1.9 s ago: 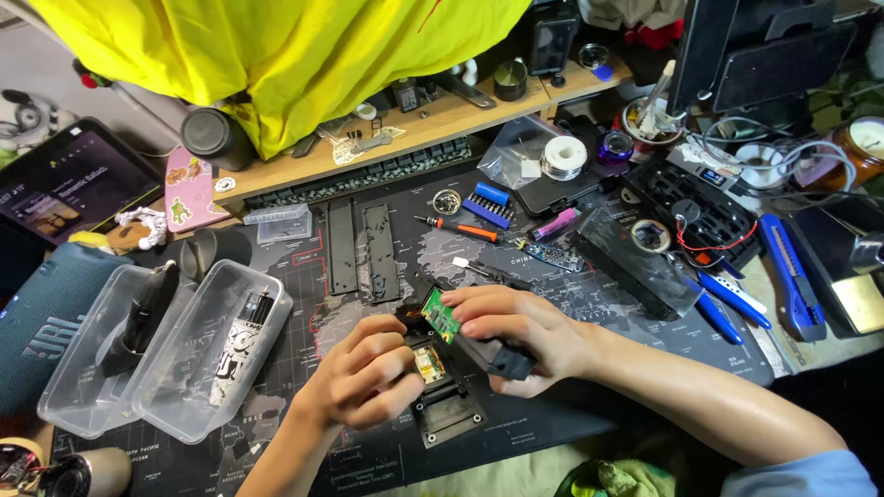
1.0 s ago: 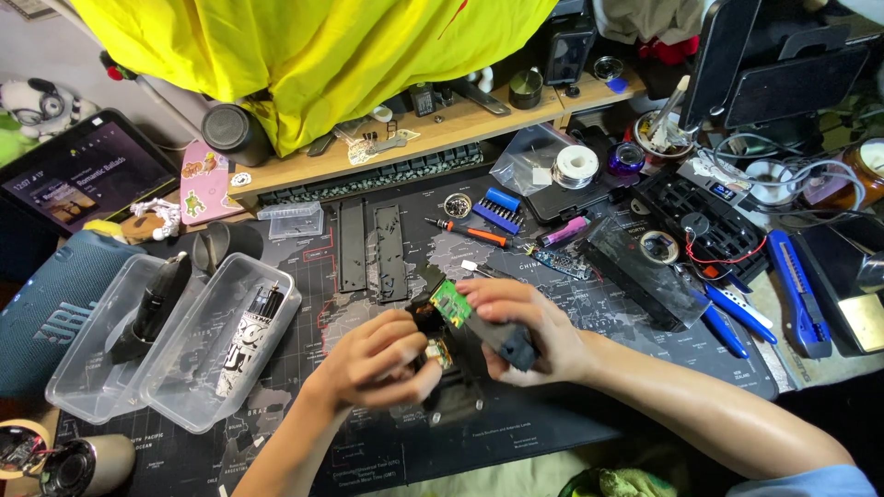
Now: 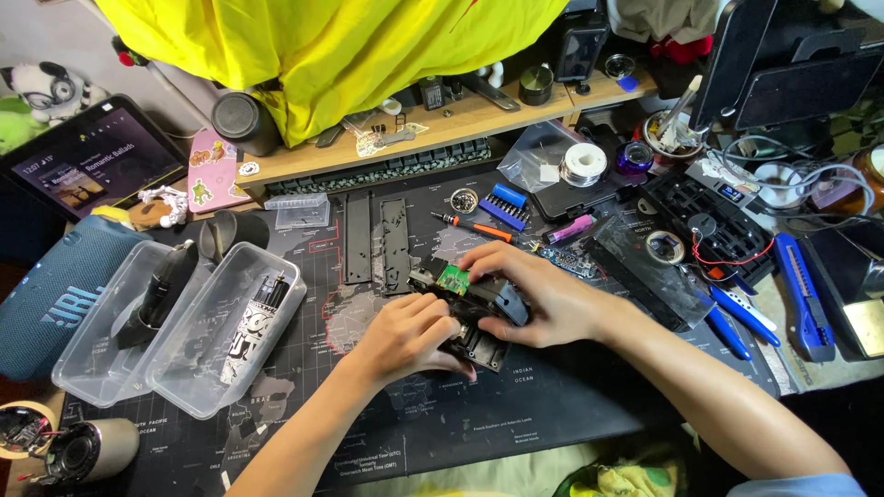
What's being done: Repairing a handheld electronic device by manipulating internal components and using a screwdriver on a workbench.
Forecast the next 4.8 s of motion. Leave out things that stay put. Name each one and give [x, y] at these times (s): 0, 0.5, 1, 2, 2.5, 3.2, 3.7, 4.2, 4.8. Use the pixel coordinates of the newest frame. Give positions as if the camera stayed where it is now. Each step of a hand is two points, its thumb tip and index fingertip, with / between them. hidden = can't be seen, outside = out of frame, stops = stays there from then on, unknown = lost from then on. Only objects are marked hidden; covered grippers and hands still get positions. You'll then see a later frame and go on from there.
black speaker housing with green circuit board: [475, 289] [485, 311] [488, 304] [471, 304] [473, 303] [472, 303] stops
left hand: [476, 371]/[452, 334] [474, 383]/[457, 333] [437, 291]/[451, 264] [432, 305]/[434, 277] [453, 310]/[453, 285] [452, 314]/[452, 289] [450, 302]/[454, 282] [446, 286]/[451, 284] [446, 272]/[453, 283]
right hand: [479, 321]/[474, 281] [510, 363]/[480, 310] [518, 355]/[488, 304] [513, 335]/[473, 288] [497, 324]/[478, 293] [497, 316]/[482, 295] [498, 318]/[485, 297] [484, 296]/[476, 292] [487, 279]/[484, 292]

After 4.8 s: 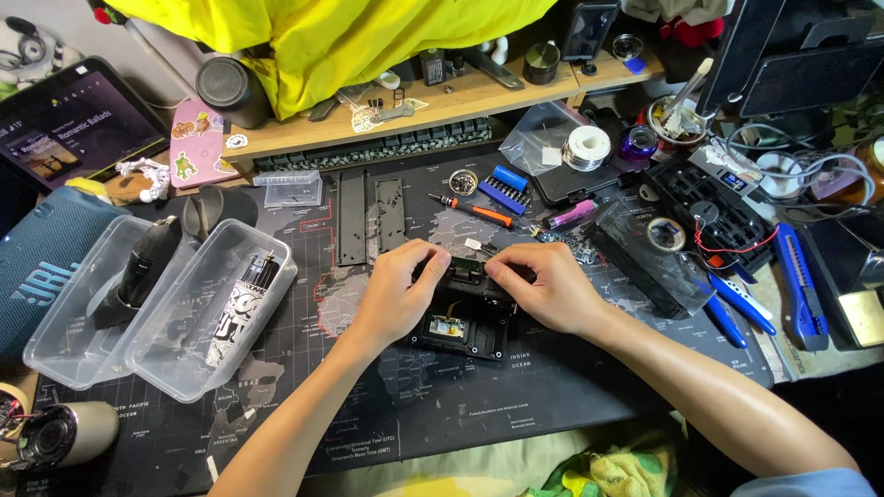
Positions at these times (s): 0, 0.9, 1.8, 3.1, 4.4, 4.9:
black speaker housing with green circuit board: [467, 282] [467, 283] [471, 286] [466, 289] [472, 307] [470, 318]
left hand: [446, 254]/[452, 266] [435, 272]/[448, 255] [446, 292]/[452, 267] [446, 291]/[450, 268] [447, 310]/[445, 293] [454, 389]/[454, 292]
right hand: [489, 262]/[484, 275] [484, 290]/[480, 272] [486, 297]/[481, 277] [486, 299]/[477, 297] [497, 347]/[484, 290] [503, 361]/[478, 296]

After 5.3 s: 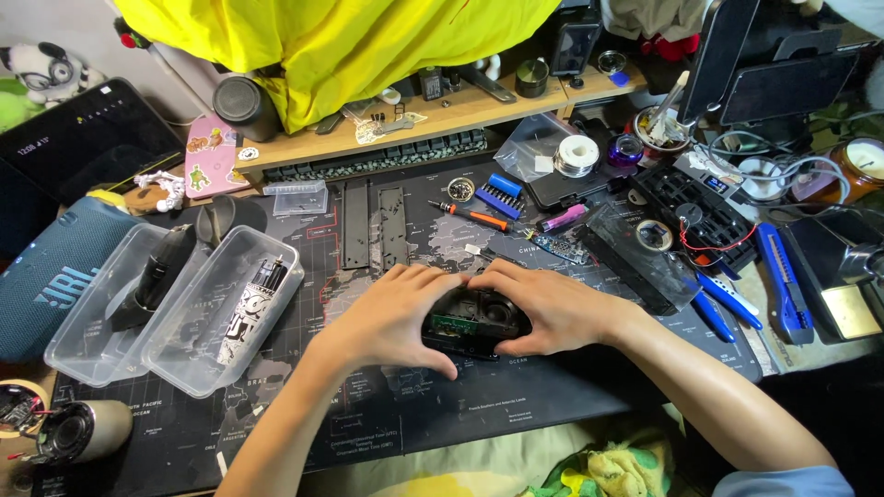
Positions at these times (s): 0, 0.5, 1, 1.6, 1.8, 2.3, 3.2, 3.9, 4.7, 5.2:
black speaker housing with green circuit board: [467, 315] [473, 318] [430, 265] [438, 270] [437, 267] [427, 265] [437, 273] [436, 275] [441, 278] [443, 278]
black casing half with battery: [456, 341] [467, 337] [453, 263] [460, 261] [458, 259] [469, 255] [474, 262] [476, 276] stops
small round speaker driver: [496, 313] [493, 318] hidden hidden hidden hidden [442, 324] [436, 321] [444, 323] [445, 322]
left hand: [458, 383]/[464, 282] [451, 357]/[454, 292] [454, 278]/[451, 244] [449, 233]/[435, 238] [445, 231]/[428, 237] [420, 252]/[435, 237] [419, 253]/[435, 252] [422, 255]/[416, 257] [435, 260]/[439, 268] [420, 259]/[430, 290]
right hand: [497, 353]/[471, 291] [500, 369]/[476, 286] [472, 326]/[473, 229] [467, 319]/[466, 239] [472, 307]/[465, 239] [481, 283]/[474, 239] [480, 307]/[478, 239] [475, 318]/[481, 241] [493, 276]/[489, 263] [455, 296]/[456, 297]

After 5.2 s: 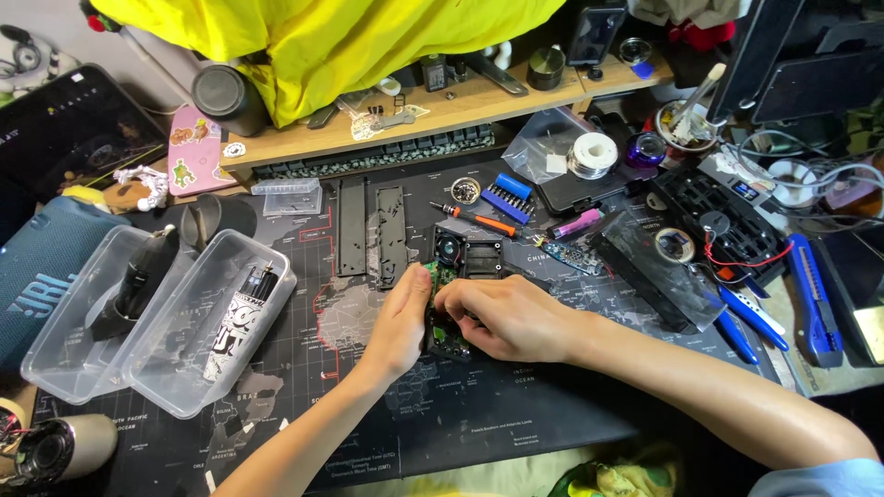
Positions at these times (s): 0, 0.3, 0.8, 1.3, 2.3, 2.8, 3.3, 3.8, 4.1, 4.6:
left hand: [421, 270]/[432, 302] [424, 273]/[442, 296] [424, 272]/[438, 299] [425, 273]/[441, 297] [427, 271]/[444, 288] [429, 270]/[448, 277] [429, 270]/[448, 277] [433, 272]/[450, 270] stops
right hand: [460, 315]/[461, 319] [454, 310]/[452, 316] [459, 309]/[456, 308] [453, 315]/[445, 303] [454, 306]/[445, 300] [456, 318]/[454, 301] [453, 317]/[452, 302] stops

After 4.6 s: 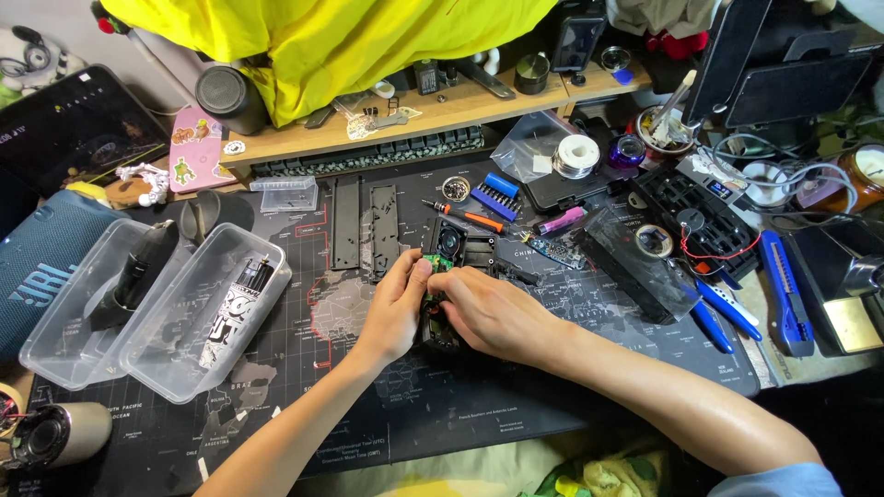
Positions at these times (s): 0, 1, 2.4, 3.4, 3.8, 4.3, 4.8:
black speaker housing with green circuit board: [443, 283] [445, 283] [441, 283] [425, 278] [422, 287] [419, 288] [420, 297]
small round speaker driver: [439, 331] [442, 331] [438, 330] [476, 258] [498, 194] [496, 211] [471, 254]
left hand: [423, 263]/[440, 263] [425, 266]/[440, 262] [425, 263]/[440, 262] [407, 254]/[425, 262] [427, 268]/[407, 246] [424, 276]/[400, 249] [453, 300]/[425, 226]
right hand: [446, 306]/[438, 292] [440, 307]/[430, 283] [443, 306]/[436, 294] [487, 275]/[486, 260] [520, 199]/[512, 197] [511, 212]/[497, 217] [484, 256]/[471, 267]

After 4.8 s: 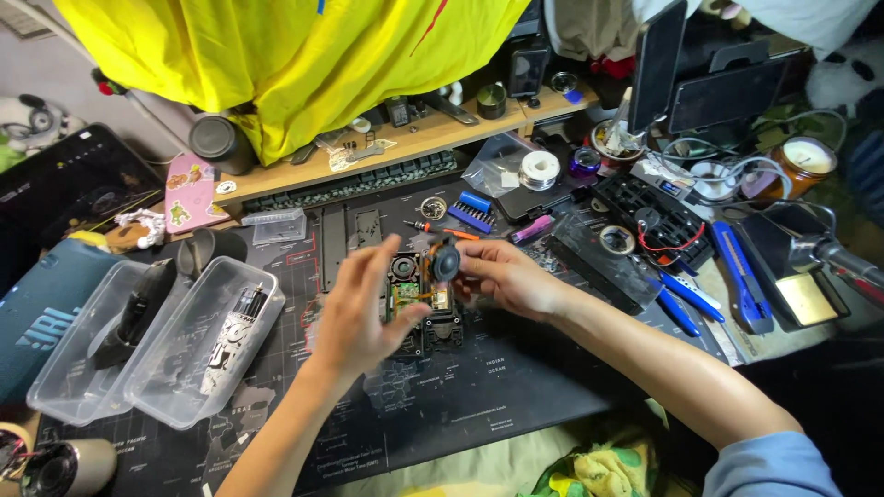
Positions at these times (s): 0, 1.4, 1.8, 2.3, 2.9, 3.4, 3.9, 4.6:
small round speaker driver: [443, 261] [426, 307] [423, 304] [423, 308] [409, 289] [413, 299] stops
left hand: [429, 304]/[398, 239] [439, 326]/[416, 283] [433, 325]/[411, 283] [435, 327]/[419, 281] [402, 302]/[412, 253] [416, 300]/[425, 277] stops
right hand: [455, 262]/[445, 273] [432, 306]/[419, 296] [435, 307]/[424, 282] [437, 306]/[431, 301] [434, 307]/[432, 262] [442, 303]/[429, 277] stops

